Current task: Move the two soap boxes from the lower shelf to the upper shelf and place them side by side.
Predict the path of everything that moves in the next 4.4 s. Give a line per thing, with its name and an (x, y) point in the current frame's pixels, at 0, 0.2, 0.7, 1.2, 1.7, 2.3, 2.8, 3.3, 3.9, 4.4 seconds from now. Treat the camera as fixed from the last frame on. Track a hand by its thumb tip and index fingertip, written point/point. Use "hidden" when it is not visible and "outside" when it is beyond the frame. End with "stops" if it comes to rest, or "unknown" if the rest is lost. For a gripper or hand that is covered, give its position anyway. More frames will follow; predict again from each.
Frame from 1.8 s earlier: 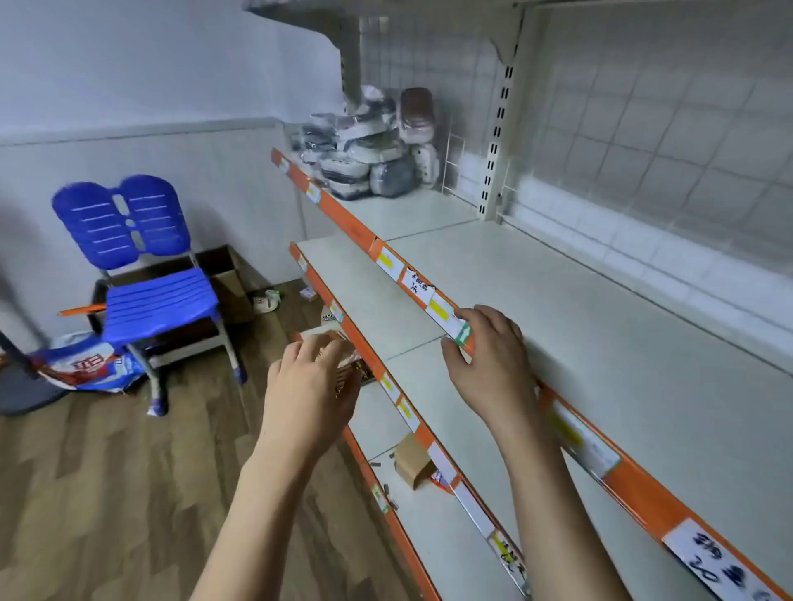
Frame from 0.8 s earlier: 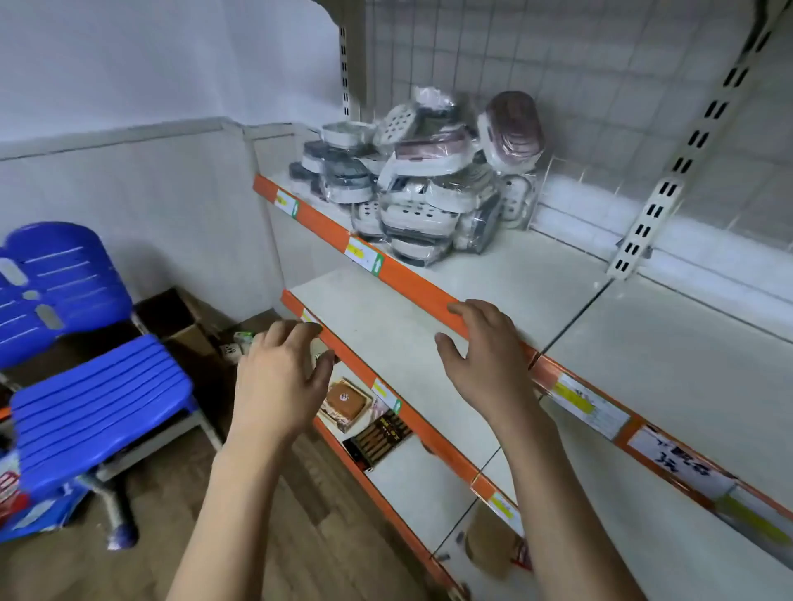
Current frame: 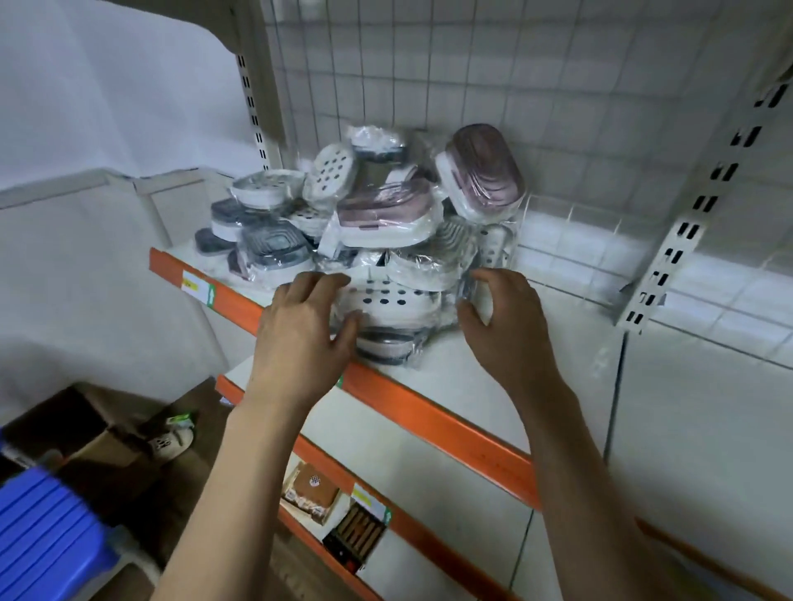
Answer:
purple-lidded soap box in plastic wrap: (387, 213) (387, 213) (403, 214) (405, 177) (442, 235) (556, 317) outside outside outside hidden
purple-lidded soap box in plastic wrap: (481, 172) (481, 172) (476, 170) (494, 159) (560, 269) (755, 404) outside outside hidden hidden
left hand: (353, 314)/(342, 281) (373, 270)/(364, 217) (386, 245)/(419, 171) (379, 209)/(379, 148) (411, 266)/(421, 201) (519, 338)/(533, 283) outside outside outside unknown
right hand: (462, 302)/(470, 274) (469, 250)/(484, 223) (458, 210)/(499, 149) (482, 197)/(510, 142) (531, 305)/(592, 252) (739, 439)/(768, 385) outside outside unknown

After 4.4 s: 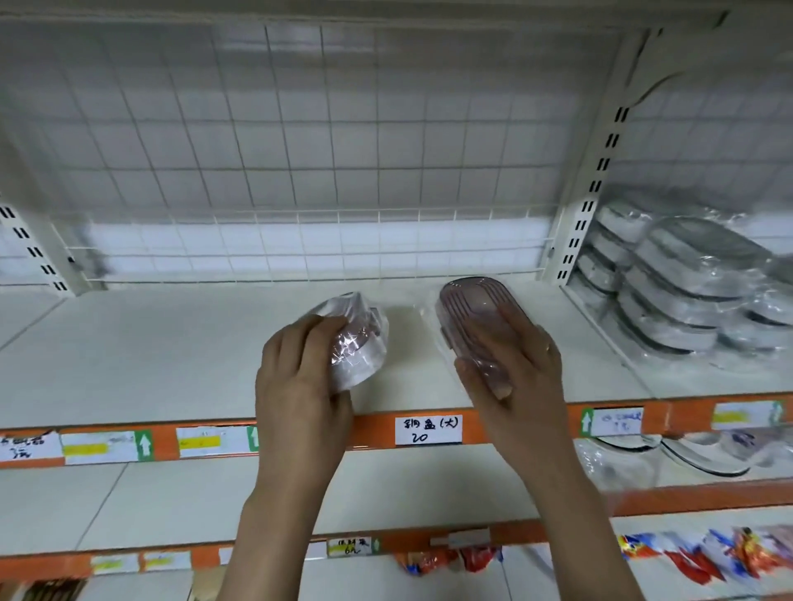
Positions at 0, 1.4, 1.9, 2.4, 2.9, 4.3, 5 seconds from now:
purple-lidded soap box in plastic wrap: (351, 341) outside outside outside outside outside hidden
purple-lidded soap box in plastic wrap: (481, 330) outside outside outside outside outside hidden
left hand: (322, 388)/(335, 317) outside outside outside outside outside outside
right hand: (464, 353)/(466, 316) outside outside outside outside outside outside

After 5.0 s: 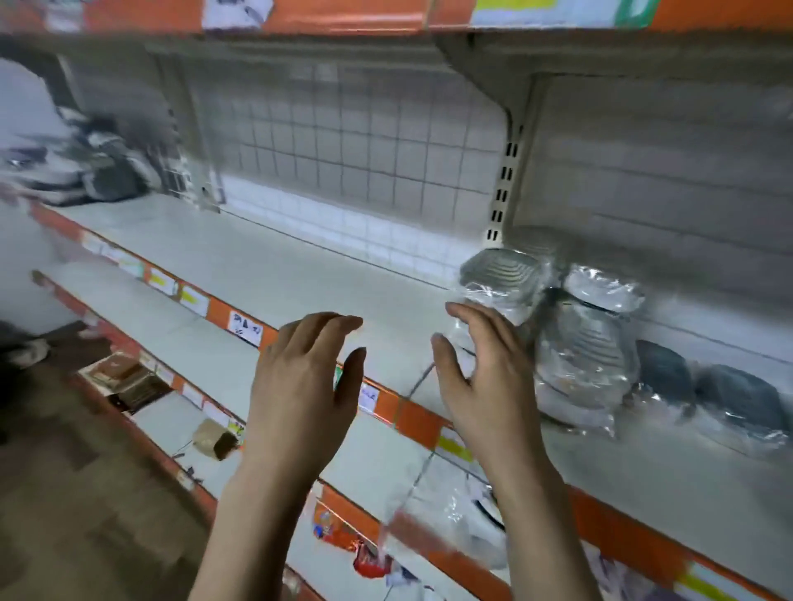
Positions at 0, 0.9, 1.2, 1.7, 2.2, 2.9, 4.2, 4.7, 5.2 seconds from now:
blue-lidded soap box with white perforated base: hidden (50, 178) (50, 178) (50, 178) (50, 178) (51, 175) (53, 194) (105, 199) (129, 218)
gray-green-lidded soap box in plastic wrap: hidden (82, 159) (82, 159) (82, 159) (82, 159) (78, 154) (79, 187) (131, 201) (133, 218)
left hand: (356, 348)/(355, 322) outside outside outside outside (16, 168)/(41, 159) (28, 186)/(29, 166) (80, 194)/(77, 168) (97, 213)/(93, 178)
right hand: (441, 333)/(444, 308) (100, 277)/(111, 260) (74, 233)/(83, 220) (19, 207)/(29, 197) (20, 194)/(34, 185) (44, 157)/(60, 142) (57, 196)/(74, 178) (120, 221)/(127, 190) (122, 236)/(147, 205)

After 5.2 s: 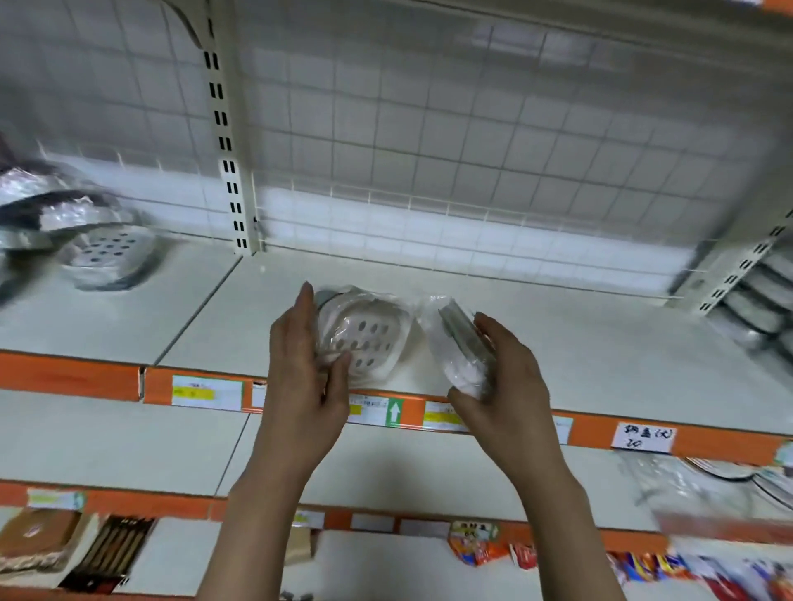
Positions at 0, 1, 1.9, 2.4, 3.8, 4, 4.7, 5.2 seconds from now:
blue-lidded soap box with white perforated base: (361, 336) (719, 367) outside outside outside outside outside outside
gray-green-lidded soap box in plastic wrap: (457, 346) outside outside outside outside stops
left hand: (340, 353)/(302, 283) (711, 404)/(741, 345) outside outside outside outside outside outside
right hand: (453, 385)/(470, 314) outside outside outside outside outside outside outside

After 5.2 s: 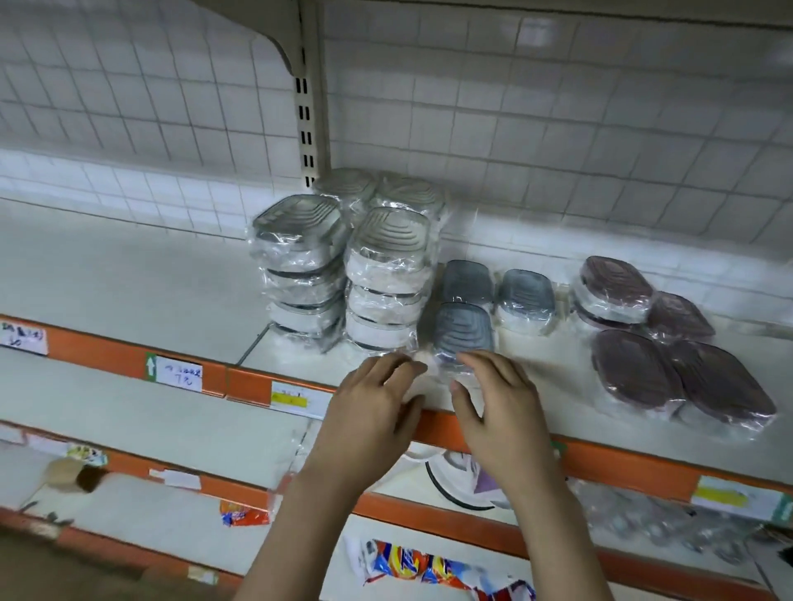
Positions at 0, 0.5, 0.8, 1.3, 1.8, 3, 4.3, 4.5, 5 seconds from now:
left hand: (416, 396)/(422, 373) (103, 434)/(101, 406) outside outside outside outside outside outside outside
right hand: (459, 382)/(457, 358) (148, 397)/(172, 375) outside outside outside outside outside outside outside

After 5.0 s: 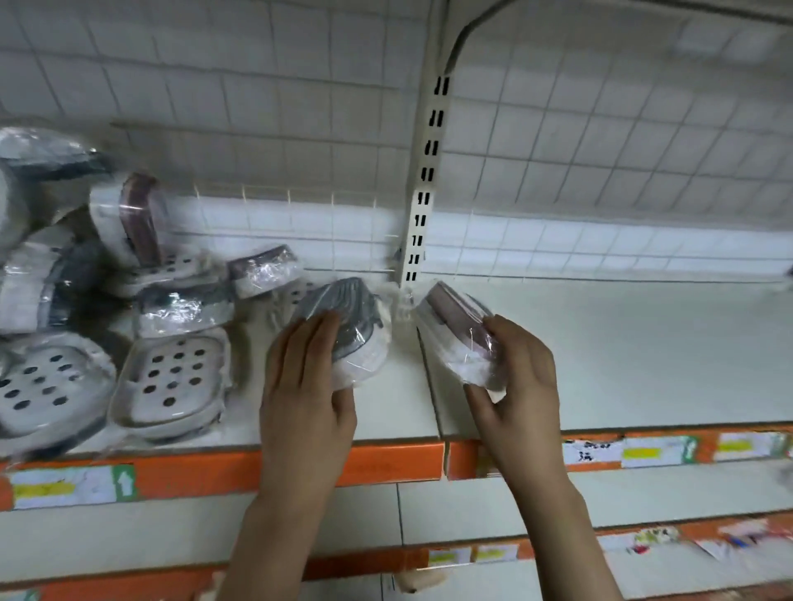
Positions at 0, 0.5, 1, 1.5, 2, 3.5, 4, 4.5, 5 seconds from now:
blue-lidded soap box in plastic wrap: (346, 330) (630, 363) (631, 359) (746, 350) outside outside outside outside outside
purple-lidded soap box in plastic wrap: (461, 335) (689, 364) (710, 366) outside outside outside outside outside outside
left hand: (327, 380)/(328, 309) (620, 416)/(638, 349) (630, 400)/(625, 345) (747, 394)/(747, 337) outside outside outside outside outside
right hand: (476, 383)/(486, 317) (726, 410)/(734, 352) (741, 410)/(756, 350) outside outside outside outside outside outside

